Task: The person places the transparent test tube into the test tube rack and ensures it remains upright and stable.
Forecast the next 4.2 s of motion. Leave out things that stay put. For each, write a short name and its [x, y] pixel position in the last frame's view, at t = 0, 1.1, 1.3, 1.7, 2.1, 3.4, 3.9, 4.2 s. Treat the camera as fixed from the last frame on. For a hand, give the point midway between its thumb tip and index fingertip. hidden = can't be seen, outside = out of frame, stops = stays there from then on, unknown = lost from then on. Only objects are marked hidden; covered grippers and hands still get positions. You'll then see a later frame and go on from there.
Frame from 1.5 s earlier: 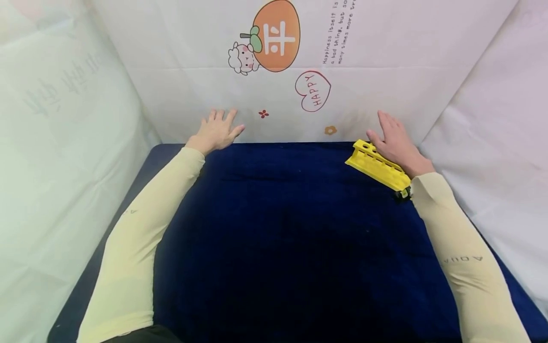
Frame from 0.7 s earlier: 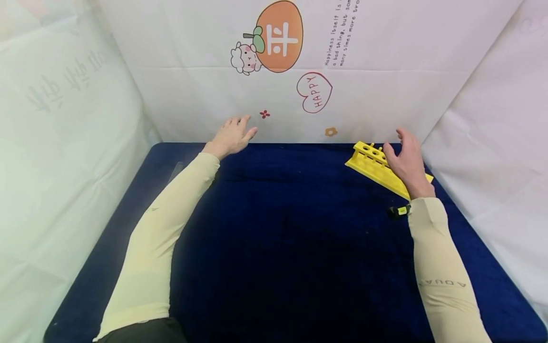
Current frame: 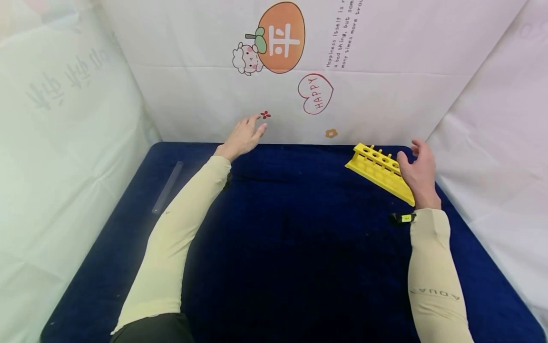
left hand: [269, 121] [293, 125] [298, 127] [306, 133] [311, 134] [333, 142] [339, 144] [344, 147]
right hand: [414, 145] [428, 160] [431, 162] [436, 166] [436, 171] [426, 180] stops

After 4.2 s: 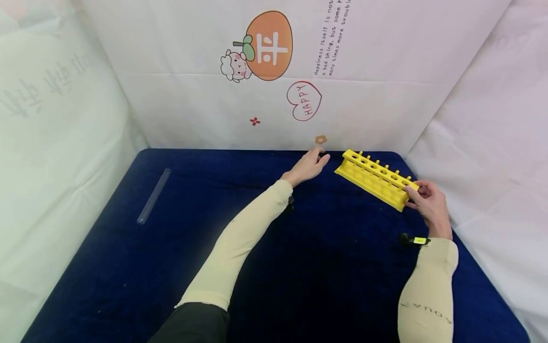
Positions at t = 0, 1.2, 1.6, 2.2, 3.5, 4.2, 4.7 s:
left hand: [333, 153] [345, 159] [346, 160] [349, 158] [348, 161] [346, 163] [343, 164]

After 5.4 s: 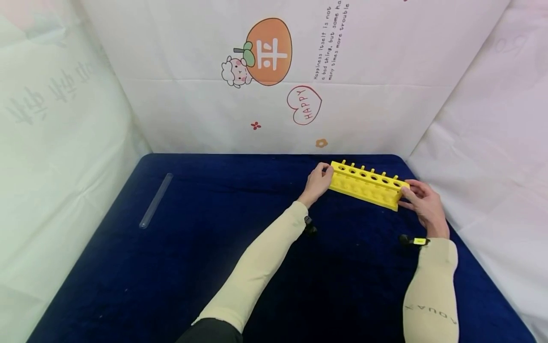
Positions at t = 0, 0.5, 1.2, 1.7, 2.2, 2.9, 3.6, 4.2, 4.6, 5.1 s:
yellow test tube rack: [368, 184] [364, 183] [360, 183] [356, 183] [352, 182] [346, 182] [340, 181] [336, 181] [332, 181] [328, 180]
left hand: [338, 167] [334, 166] [329, 167] [326, 167] [322, 167] [316, 167] [311, 167] [305, 168] [303, 169] [298, 168]
right hand: [409, 185] [403, 183] [400, 181] [396, 181] [390, 181] [384, 178] [380, 176] [374, 175] [371, 175] [367, 174]

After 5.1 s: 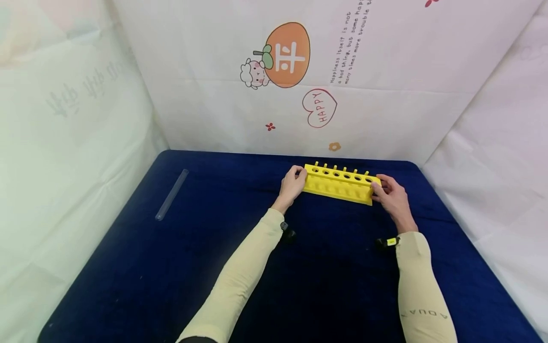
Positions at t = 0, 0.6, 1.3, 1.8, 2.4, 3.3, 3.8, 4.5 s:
yellow test tube rack: [341, 183] [338, 183] [335, 183] [331, 181] [325, 180] [319, 178] [313, 177] [309, 177]
left hand: [311, 170] [308, 170] [306, 170] [303, 169] [297, 168] [290, 167] [284, 167] [280, 166]
right hand: [380, 178] [377, 178] [374, 178] [370, 176] [364, 174] [356, 172] [351, 170] [346, 169]

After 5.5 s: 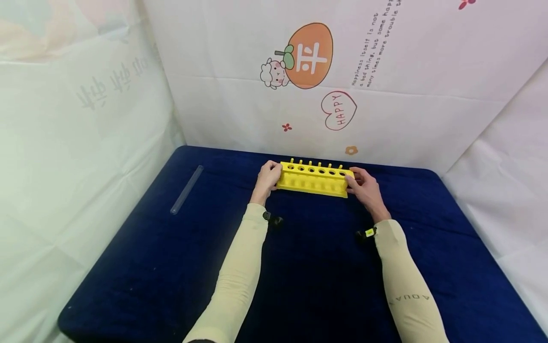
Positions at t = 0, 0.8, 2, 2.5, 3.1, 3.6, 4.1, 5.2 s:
left hand: [287, 167] [282, 166] [278, 166] [279, 166] [275, 169] [264, 169] [256, 166] [226, 162]

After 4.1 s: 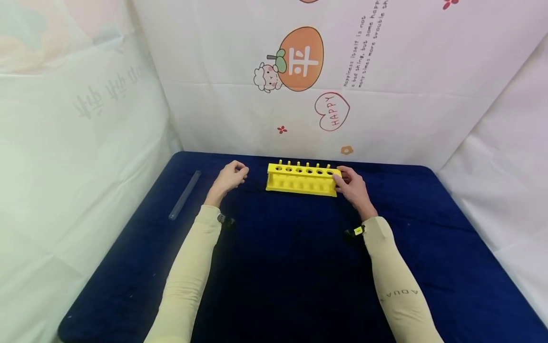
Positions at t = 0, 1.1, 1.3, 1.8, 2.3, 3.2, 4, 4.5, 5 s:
left hand: [252, 169] [222, 165] [217, 166] [209, 169] [200, 174] [195, 182] [199, 185] stops

